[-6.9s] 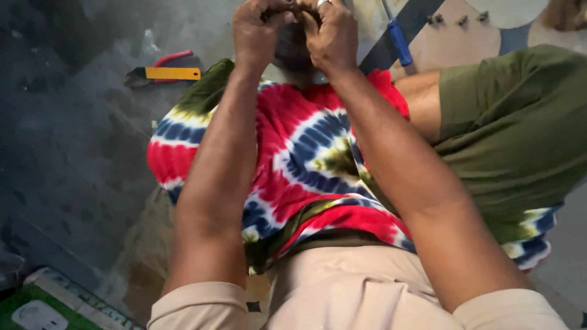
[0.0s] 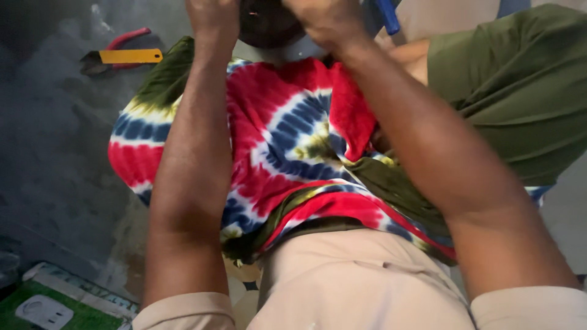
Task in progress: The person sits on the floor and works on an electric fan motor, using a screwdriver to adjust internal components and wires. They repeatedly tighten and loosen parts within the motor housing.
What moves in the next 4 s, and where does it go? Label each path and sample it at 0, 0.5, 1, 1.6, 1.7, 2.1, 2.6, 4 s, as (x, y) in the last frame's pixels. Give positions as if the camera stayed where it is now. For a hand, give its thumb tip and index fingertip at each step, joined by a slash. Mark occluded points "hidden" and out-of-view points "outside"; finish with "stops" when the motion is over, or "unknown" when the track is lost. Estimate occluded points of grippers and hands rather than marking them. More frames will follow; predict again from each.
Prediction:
round grey metal fan motor: hidden hidden (258, 18) outside outside outside outside outside

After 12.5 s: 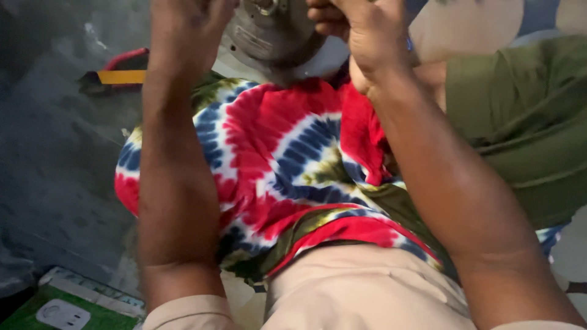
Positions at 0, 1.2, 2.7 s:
round grey metal fan motor: (273, 32) (264, 35) (240, 17)
left hand: (230, 3)/outside (272, 3)/outside (235, 7)/outside
right hand: outside (252, 9)/(254, 0) outside

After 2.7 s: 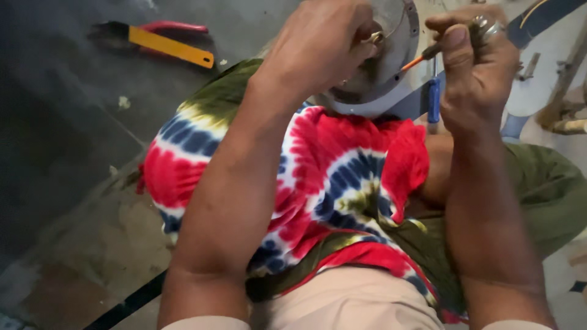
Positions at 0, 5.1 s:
orange-shafted tester screwdriver: (435, 50) (375, 75)
right hand: (468, 34)/(444, 35) (365, 80)/(374, 71)

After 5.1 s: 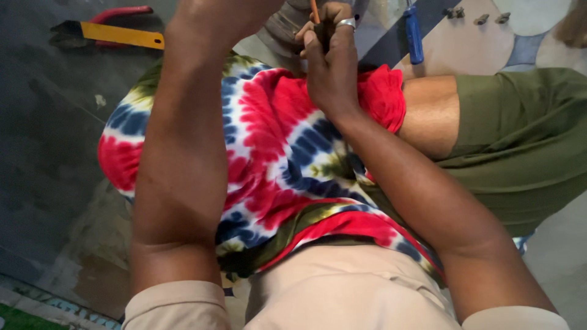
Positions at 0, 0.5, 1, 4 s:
orange-shafted tester screwdriver: (317, 22) (338, 9) outside hidden
round grey metal fan motor: hidden hidden (317, 14) (306, 26)
right hand: (309, 31)/(314, 17) (330, 23)/(332, 4) outside outside

